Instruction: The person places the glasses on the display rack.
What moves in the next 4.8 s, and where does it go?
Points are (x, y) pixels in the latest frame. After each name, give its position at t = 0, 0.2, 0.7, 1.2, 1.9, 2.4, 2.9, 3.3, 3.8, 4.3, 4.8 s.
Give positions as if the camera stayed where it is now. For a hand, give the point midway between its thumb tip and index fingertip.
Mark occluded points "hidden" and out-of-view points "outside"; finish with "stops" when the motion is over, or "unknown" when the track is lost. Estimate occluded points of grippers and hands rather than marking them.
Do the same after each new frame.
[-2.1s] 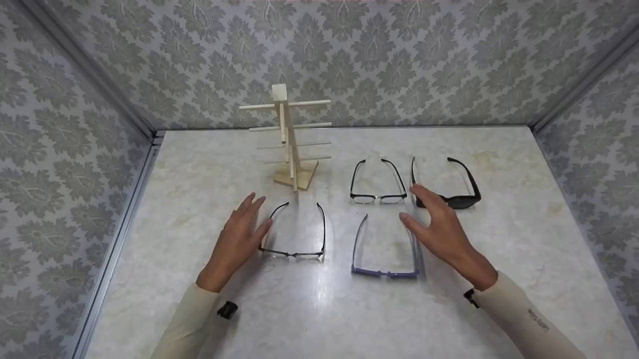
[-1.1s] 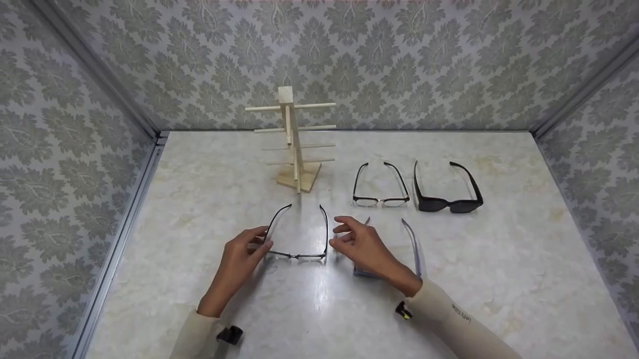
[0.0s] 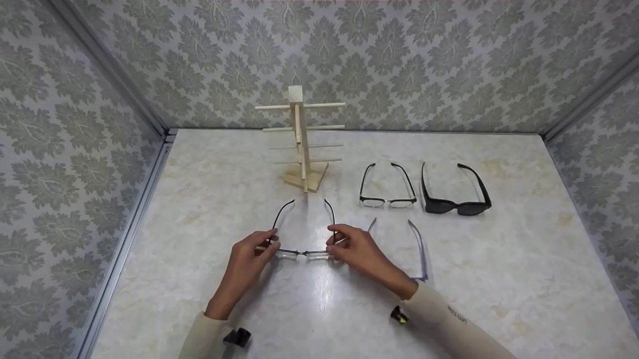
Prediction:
thin dark-framed eyeglasses: (301, 253) (305, 248) (311, 243) (314, 236) (313, 226) (312, 216) (310, 206) (306, 196) (304, 188) stops
left hand: (274, 235) (276, 230) (281, 227) (285, 221) (284, 212) (282, 201) (280, 190) (277, 179) (275, 173) stops
right hand: (322, 237) (326, 231) (332, 221) (335, 213) (335, 206) (333, 195) (330, 186) (327, 177) (326, 170) stops

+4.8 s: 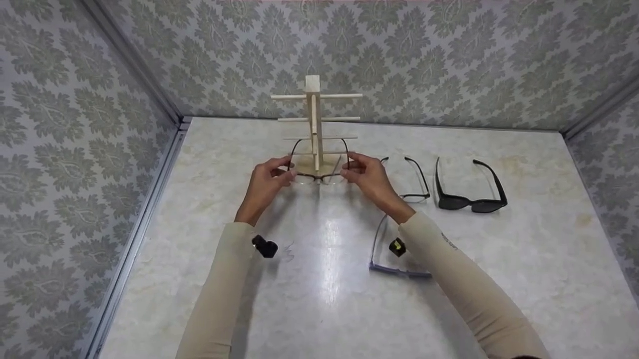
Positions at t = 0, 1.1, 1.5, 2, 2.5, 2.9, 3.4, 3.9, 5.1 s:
left hand: (289, 162) (280, 167) (282, 187) (294, 205) (314, 214) (331, 219) (350, 228) (362, 235) (372, 253)
right hand: (338, 161) (349, 166) (365, 180) (390, 194) (407, 203) (423, 214) (436, 228) (434, 236) (428, 250)

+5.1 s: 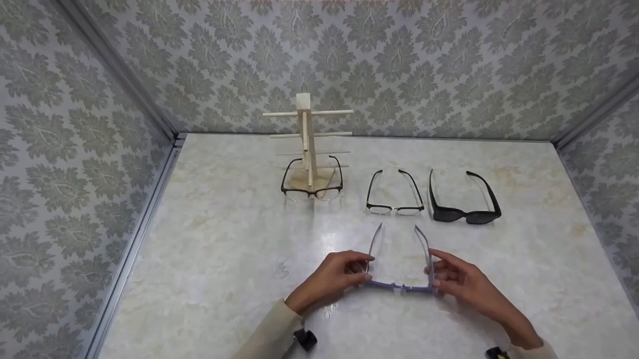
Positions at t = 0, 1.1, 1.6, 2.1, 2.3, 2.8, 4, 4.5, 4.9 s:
purple-framed sunglasses: (399, 288) (380, 271) (369, 263) (359, 257) (354, 254) (342, 245) (321, 214) (317, 201) (314, 193)
left hand: (367, 267) (345, 253) (335, 245) (324, 240) (319, 238) (306, 232) (284, 200) (281, 185) (279, 177)
right hand: (424, 263) (404, 249) (394, 242) (384, 234) (380, 232) (368, 221) (345, 193) (342, 181) (340, 174)

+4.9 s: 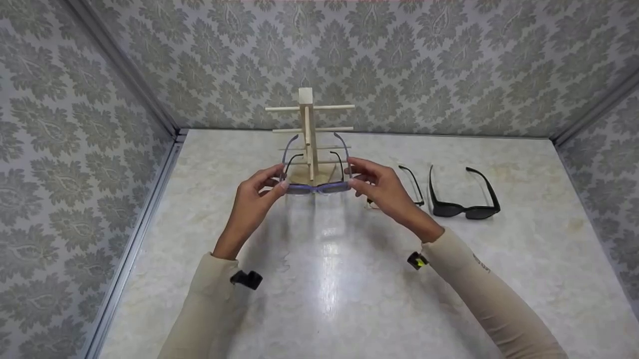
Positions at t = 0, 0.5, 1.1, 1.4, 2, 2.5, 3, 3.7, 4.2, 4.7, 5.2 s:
purple-framed sunglasses: (316, 187) (314, 179) (313, 173) stops
left hand: (281, 171) (280, 163) (280, 157) (279, 156) (279, 157) (280, 157) (281, 157) (263, 169) (277, 190) (298, 202) (321, 206)
right hand: (341, 168) (340, 160) (338, 156) (337, 156) (336, 157) (337, 158) (337, 158) (362, 164) (382, 175) (404, 182) (412, 194)

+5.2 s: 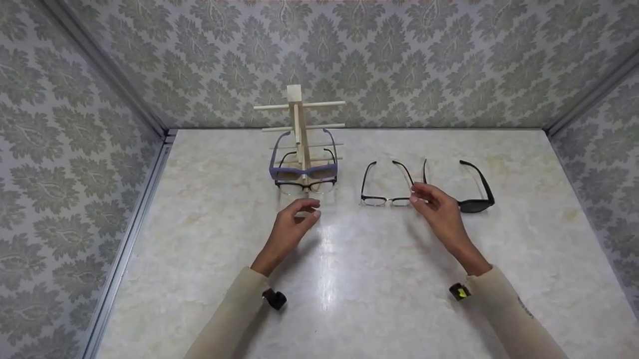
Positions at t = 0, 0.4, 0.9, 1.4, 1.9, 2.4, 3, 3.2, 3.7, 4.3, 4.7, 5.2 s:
black half-rim eyeglasses: (388, 200) (388, 200) (388, 200) (389, 199) (382, 203) (382, 203) (381, 204) (379, 203) (376, 203) (373, 205) (371, 205) (366, 205)
left hand: (314, 205) (334, 203) (348, 199) (357, 196) (351, 198) (353, 194) (351, 195) (349, 194) (345, 192) (340, 193) (336, 193) (331, 193)
right hand: (406, 190) (408, 199) (411, 202) (406, 202) (401, 202) (396, 198) (398, 199) (398, 198) (397, 196) (395, 196) stops

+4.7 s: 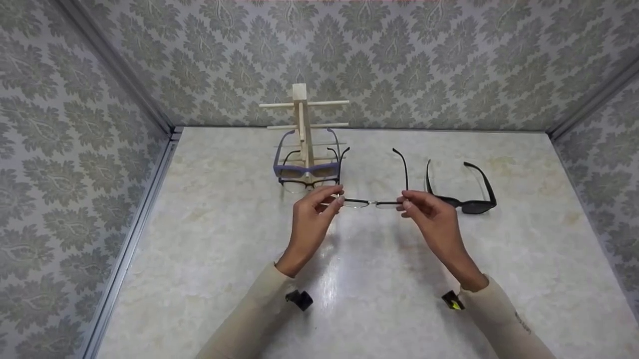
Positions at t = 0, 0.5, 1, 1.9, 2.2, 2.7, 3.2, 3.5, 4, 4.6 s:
black half-rim eyeglasses: (372, 202) (368, 202) (360, 201) (332, 194) (326, 191) (317, 179) (310, 167) (308, 161) (305, 152) (305, 153)
left hand: (338, 191) (333, 191) (323, 192) (294, 187) (287, 183) (278, 171) (272, 158) (270, 150) (266, 143) (268, 144)
right hand: (396, 196) (393, 196) (386, 193) (361, 183) (354, 177) (345, 168) (339, 158) (336, 151) (331, 145) (330, 145)

